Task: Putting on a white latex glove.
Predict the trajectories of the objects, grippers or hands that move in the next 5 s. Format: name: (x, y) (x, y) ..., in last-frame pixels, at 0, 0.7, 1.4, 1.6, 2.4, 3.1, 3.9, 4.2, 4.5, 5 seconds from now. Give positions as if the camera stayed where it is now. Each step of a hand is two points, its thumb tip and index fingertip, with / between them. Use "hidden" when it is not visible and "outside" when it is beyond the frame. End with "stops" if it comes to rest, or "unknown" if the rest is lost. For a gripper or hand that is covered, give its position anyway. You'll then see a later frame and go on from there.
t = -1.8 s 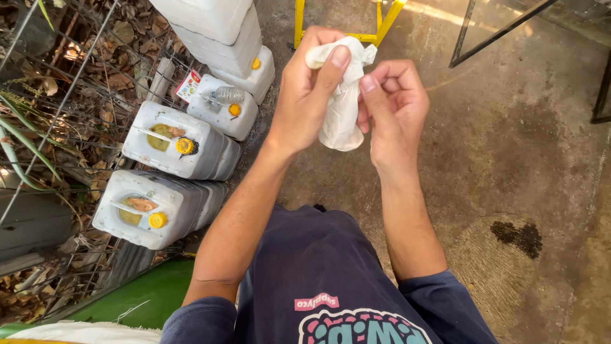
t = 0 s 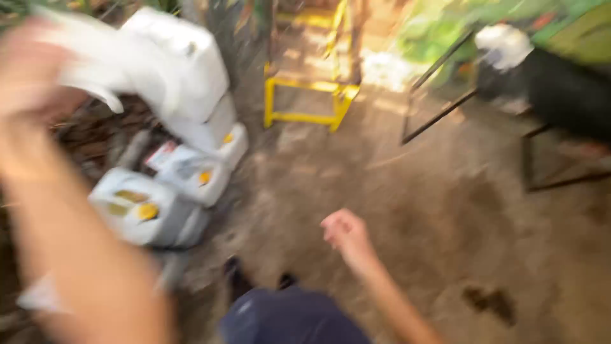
white latex glove: (110, 59) (172, 158) (108, 149) (117, 144) (119, 137) (129, 155) (166, 181) (173, 162) (172, 176) (192, 181)
left hand: (63, 150)/(61, 143) (164, 142)/(171, 153) unknown
right hand: (328, 220)/(326, 226) (242, 196)/(246, 150) (158, 150)/(156, 152) (172, 151)/(173, 146) (192, 190)/(190, 108) (124, 136)/(117, 131) (157, 128)/(178, 130) (189, 137)/(197, 133) (197, 141)/(214, 143) (215, 181)/(219, 176)

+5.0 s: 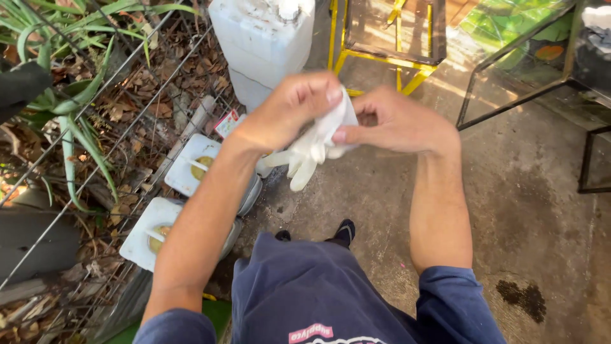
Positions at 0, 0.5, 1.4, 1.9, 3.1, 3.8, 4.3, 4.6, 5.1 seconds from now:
white latex glove: (317, 139) (347, 152) (506, 170) (566, 174) (528, 152) (512, 152) (510, 175) (527, 174) (556, 197)
left hand: (340, 96)/(337, 116) (355, 108)/(361, 124) (496, 194)/(471, 162) (553, 191)/(529, 176) (486, 144)/(483, 131) (515, 182)/(522, 174) (514, 201)/(510, 188) (496, 192)/(497, 183) (507, 217)/(510, 211)
right hand: (339, 143)/(335, 139) (384, 139)/(369, 132) (533, 154)/(507, 154) (606, 168)/(573, 164) (570, 163)/(536, 145) (501, 168)/(492, 166) (525, 182)/(510, 172) (535, 185)/(538, 173) (547, 210)/(563, 201)

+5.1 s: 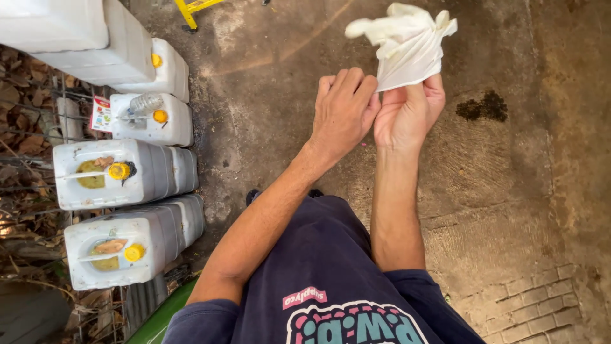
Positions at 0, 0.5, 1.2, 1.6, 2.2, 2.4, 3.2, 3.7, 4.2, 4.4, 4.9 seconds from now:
white latex glove: (409, 46) (377, 98) (376, 75) (370, 85) (385, 91) (385, 81) (321, 46) (315, 57) (313, 38) (316, 45) (324, 40)
left hand: (374, 96)/(371, 89) (324, 25)/(343, 8) (372, 16)/(367, 23) (368, 2)/(361, 10) (373, 82)/(374, 62) (370, 46)/(361, 37) (331, 89)/(328, 77) (320, 95)/(317, 91) (319, 82)/(307, 80) (324, 80)/(316, 79) (328, 79)/(324, 78)
right hand: (409, 65)/(419, 46) (390, 110)/(389, 92) (391, 74)/(384, 64) (399, 67)/(382, 68) (407, 80)/(394, 78) (397, 88)/(387, 101) (316, 72)/(301, 80) (328, 66)/(320, 72) (340, 49)/(319, 46) (341, 51)/(325, 54) (360, 47)/(328, 57)

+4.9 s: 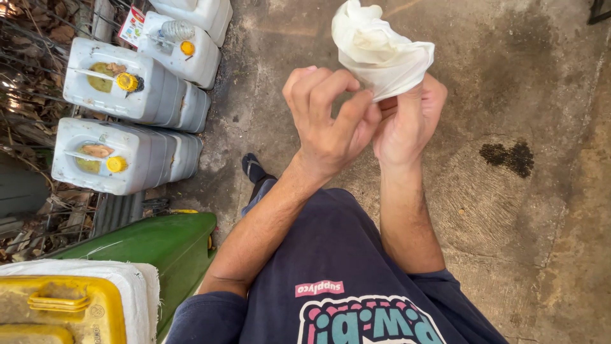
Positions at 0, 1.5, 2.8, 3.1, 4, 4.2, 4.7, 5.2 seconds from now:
white latex glove: (382, 54) (364, 48) (395, 34) (376, 39) (338, 89) (338, 93) (366, 69) (370, 63)
left hand: (371, 97)/(367, 98) (320, 32)/(325, 56) (368, 89)/(365, 68) (344, 108)/(342, 101) (294, 113)/(284, 108) (300, 115)/(288, 110) (366, 138)/(369, 135) (409, 137)/(410, 114)
right hand: (418, 74)/(380, 72) (330, 92)/(332, 51) (367, 87)/(370, 84) (360, 78)/(359, 78) (349, 123)/(354, 118) (367, 116)/(340, 118) (375, 110)/(379, 123) (376, 118)/(391, 111)

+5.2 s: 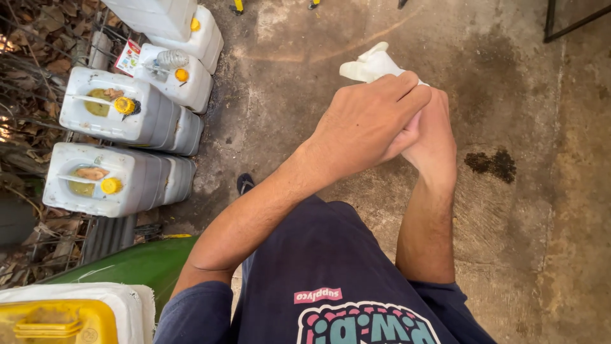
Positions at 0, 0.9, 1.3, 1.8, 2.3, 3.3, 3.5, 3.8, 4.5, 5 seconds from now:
white latex glove: (374, 65) (370, 69) (380, 76) (381, 70) (380, 73) (377, 56) (363, 55) (362, 54) (374, 56) (370, 44)
left hand: (414, 122)/(415, 102) (328, 28)/(338, 11) (343, 78)/(335, 49) (339, 50)/(332, 13) outside (296, 9)/outside (315, 59)/(308, 21) outside (300, 34)/(301, 21) outside
right hand: (379, 115)/(392, 108) (391, 77)/(381, 52) (411, 78)/(395, 56) (417, 67)/(401, 49) (414, 75)/(387, 57) (416, 67)/(388, 40) (406, 67)/(379, 38) (410, 69)/(384, 37) (410, 70)/(387, 35) (417, 70)/(393, 39)

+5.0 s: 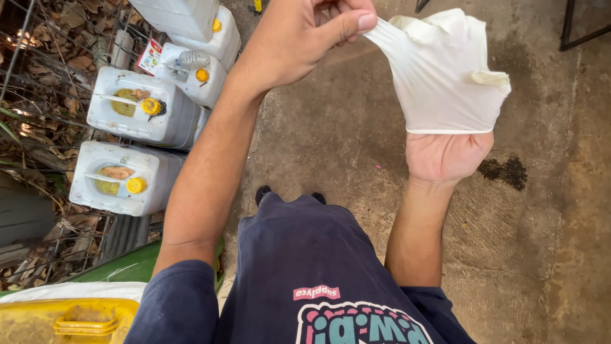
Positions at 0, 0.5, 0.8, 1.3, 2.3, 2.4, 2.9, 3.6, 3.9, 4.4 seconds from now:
white latex glove: (444, 76) (436, 66) (457, 65) (454, 68) (460, 61) (466, 74) (459, 71) (445, 78) (459, 80) (466, 91)
left hand: (371, 22)/(368, 25) (421, 129)/(413, 105) (408, 106)/(402, 99) (402, 124)/(409, 114) (445, 108)/(443, 98) (452, 110)/(449, 101) (452, 94)/(449, 83) (441, 135)/(443, 121) (445, 139)/(453, 126) (467, 121)/(465, 98)
right hand: (484, 102)/(461, 68) (459, 96)/(443, 65) (466, 95)/(457, 66) (438, 90)/(439, 82) (406, 90)/(406, 87) (404, 93)/(410, 86) (408, 80)/(423, 73) (421, 90)/(423, 65) (448, 85)/(449, 64) (466, 99)/(465, 62)

